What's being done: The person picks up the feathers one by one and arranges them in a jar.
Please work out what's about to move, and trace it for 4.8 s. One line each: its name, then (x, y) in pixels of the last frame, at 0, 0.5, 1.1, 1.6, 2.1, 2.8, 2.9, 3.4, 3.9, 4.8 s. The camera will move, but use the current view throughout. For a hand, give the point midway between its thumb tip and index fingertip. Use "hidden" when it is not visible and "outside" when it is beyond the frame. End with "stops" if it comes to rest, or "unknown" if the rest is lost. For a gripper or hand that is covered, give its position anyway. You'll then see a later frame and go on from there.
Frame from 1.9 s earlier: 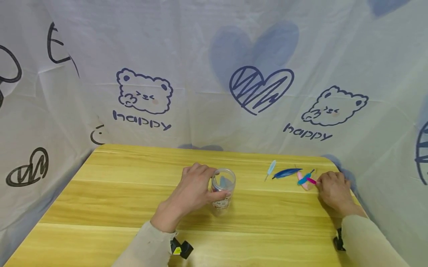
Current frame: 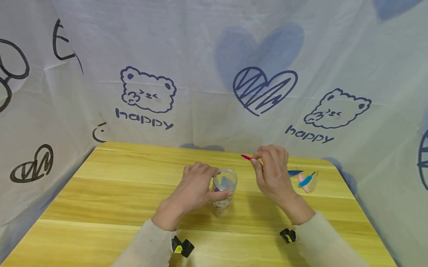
magenta feather: (248, 158) (236, 158) (231, 164) (232, 165) (232, 167) (231, 173) (231, 173) hidden hidden hidden
right hand: (250, 158) (237, 159) (229, 162) (232, 163) (232, 165) (232, 170) (232, 171) (232, 173) (250, 170) (297, 167)

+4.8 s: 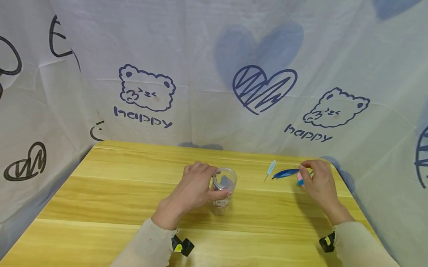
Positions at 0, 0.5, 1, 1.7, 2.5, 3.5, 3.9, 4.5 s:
dark blue feather: (286, 174) (286, 174) (286, 174) (286, 174) (280, 171) (281, 175) (269, 187) (270, 189)
right hand: (296, 165) (296, 168) (291, 166) (271, 161) (278, 170) (269, 180) (266, 188) (272, 182)

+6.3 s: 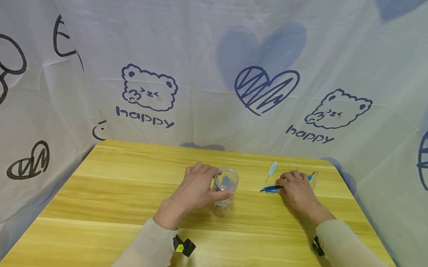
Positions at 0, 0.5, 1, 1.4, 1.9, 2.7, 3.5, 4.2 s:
dark blue feather: (274, 189) (274, 191) (272, 184) (270, 176) (265, 172) (256, 160) (236, 172) (224, 180)
right hand: (272, 183) (273, 186) (274, 184) (277, 177) (270, 171) (261, 156) (242, 166) (234, 173)

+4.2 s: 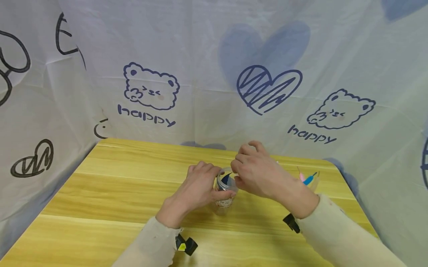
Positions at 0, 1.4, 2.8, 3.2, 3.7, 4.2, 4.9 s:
right hand: (235, 173) (233, 169) (286, 166) (303, 169) (309, 172) (288, 172) (272, 168)

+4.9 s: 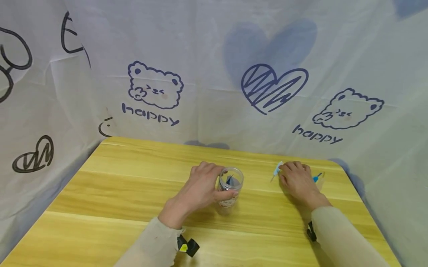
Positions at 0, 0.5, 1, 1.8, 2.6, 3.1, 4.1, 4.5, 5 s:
pale blue feather: (277, 171) (277, 171) (281, 176) (280, 177) (279, 178) (279, 186) (274, 180) (275, 175) (276, 173)
right hand: (275, 168) (274, 172) (278, 176) (278, 174) (278, 176) (277, 175) (272, 180) (275, 175) (275, 170)

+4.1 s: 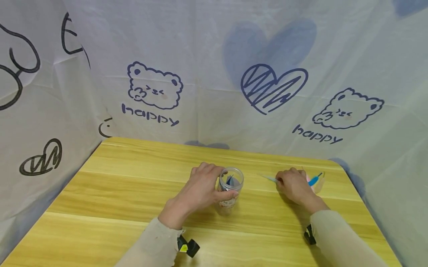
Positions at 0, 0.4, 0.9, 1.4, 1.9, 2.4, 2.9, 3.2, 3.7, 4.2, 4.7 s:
pale blue feather: (274, 179) (275, 175) (276, 173) (275, 167) (267, 163) (240, 173) (227, 182) (230, 181) stops
right hand: (272, 180) (275, 175) (275, 170) (276, 164) (270, 160) (249, 166) (231, 174) (228, 177) (238, 170) (257, 162) (288, 168)

